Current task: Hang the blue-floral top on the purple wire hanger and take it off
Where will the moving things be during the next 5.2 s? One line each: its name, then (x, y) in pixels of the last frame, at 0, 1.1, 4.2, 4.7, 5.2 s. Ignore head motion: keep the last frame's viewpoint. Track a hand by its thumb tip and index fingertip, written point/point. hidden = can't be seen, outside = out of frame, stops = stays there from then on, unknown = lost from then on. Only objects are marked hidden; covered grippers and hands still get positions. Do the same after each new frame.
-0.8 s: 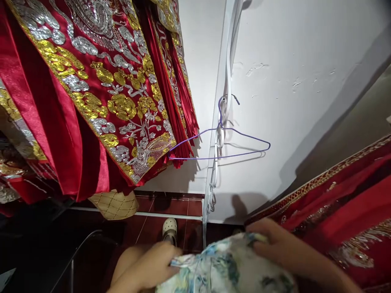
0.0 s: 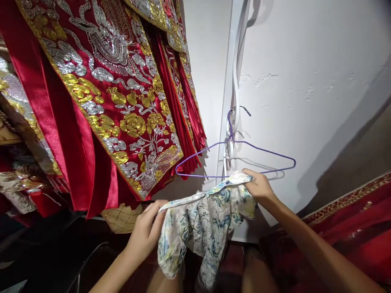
blue-floral white top: (205, 224) (219, 229) hidden hidden (213, 194)
purple wire hanger: (232, 153) (244, 155) hidden hidden (244, 154)
left hand: (165, 209)/(170, 210) (199, 171)/(195, 174) unknown
right hand: (244, 181)/(244, 183) (261, 197)/(269, 197) unknown

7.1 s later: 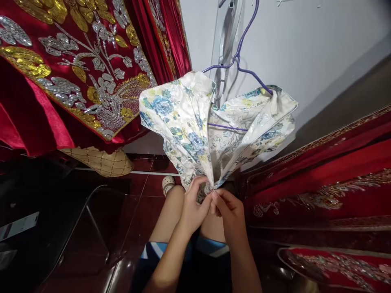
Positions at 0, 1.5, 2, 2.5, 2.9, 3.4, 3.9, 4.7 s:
blue-floral white top: (208, 134) (219, 137) (224, 140) (239, 141) (227, 194) (218, 197) (201, 172) (219, 161)
purple wire hanger: (233, 85) (233, 85) (233, 85) (233, 85) (233, 85) (233, 85) (233, 85) (251, 80)
left hand: (211, 191)/(212, 184) (206, 74)/(204, 84) unknown
right hand: (213, 192)/(210, 202) (229, 127)/(227, 135) (225, 163)/(226, 171) (239, 166)/(244, 175) (231, 178)/(229, 175) (233, 178)/(225, 169) (232, 118)/(233, 126) (260, 127)/(262, 123)

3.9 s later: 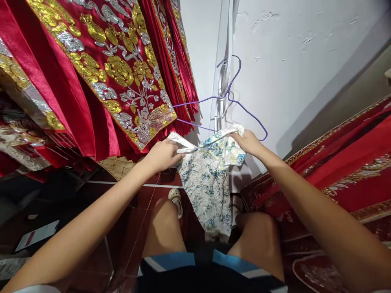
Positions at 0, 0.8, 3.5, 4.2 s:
blue-floral white top: (209, 177) (223, 167) (205, 163) (201, 154)
purple wire hanger: (225, 110) (243, 109) (222, 109) (222, 109)
left hand: (184, 154)/(177, 156) (201, 123)/(210, 110) (172, 162)/(197, 161) (181, 165)/(177, 162)
right hand: (232, 133)/(234, 140) (255, 140)/(256, 137) (217, 174)/(220, 175) (217, 185)/(220, 188)

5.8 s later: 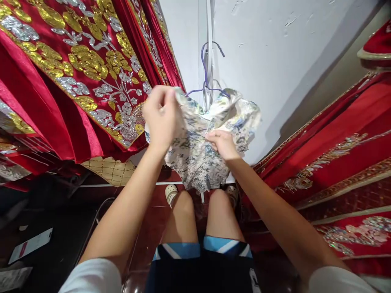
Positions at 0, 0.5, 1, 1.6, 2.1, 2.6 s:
blue-floral white top: (205, 140) (213, 157) (217, 192) (206, 190) (196, 173) (209, 164)
purple wire hanger: (205, 98) (205, 98) (205, 98) (205, 98) (205, 98) (224, 100)
left hand: (170, 93)/(177, 99) (185, 149)/(185, 153) (232, 168)/(236, 171) (177, 181)/(165, 188) (157, 164)/(159, 161) (183, 124)/(186, 119)
right hand: (206, 137)/(211, 141) (217, 161)/(223, 167) (217, 164)/(211, 172) (231, 153)/(224, 146) (223, 135)/(219, 136) (232, 139)/(235, 142)

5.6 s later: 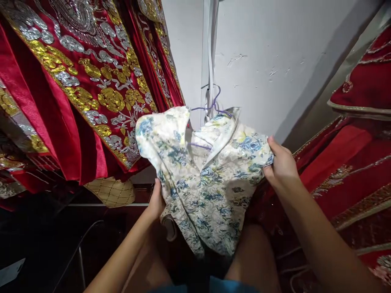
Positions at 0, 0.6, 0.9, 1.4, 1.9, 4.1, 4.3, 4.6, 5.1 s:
blue-floral white top: (203, 179) (199, 169) (190, 172) (204, 165) (208, 157) (230, 202) (231, 206) (209, 220) (215, 235)
left hand: (163, 176)/(175, 174) (192, 204)/(186, 193) (202, 211)/(192, 196) (195, 208)/(186, 200) (210, 201)/(213, 206) (236, 186)/(238, 194) (248, 214)/(257, 218) (209, 180)/(219, 179) (201, 237)/(194, 230)
right hand: (268, 136)/(264, 139) (263, 172)/(263, 173) (208, 192)/(212, 205) (208, 201)/(208, 218) (209, 188)/(210, 203) unknown

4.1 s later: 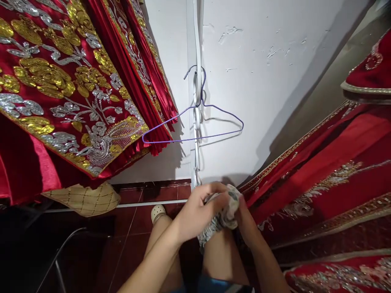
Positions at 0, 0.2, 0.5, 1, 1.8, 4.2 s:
blue-floral white top: (223, 213) (224, 216) (198, 237) (206, 252) (178, 194) (206, 184)
left hand: (230, 193)/(232, 202) (246, 231)/(256, 234) (197, 189)/(209, 185) (190, 252)/(182, 242) (136, 182)/(133, 185) (153, 127)/(159, 124)

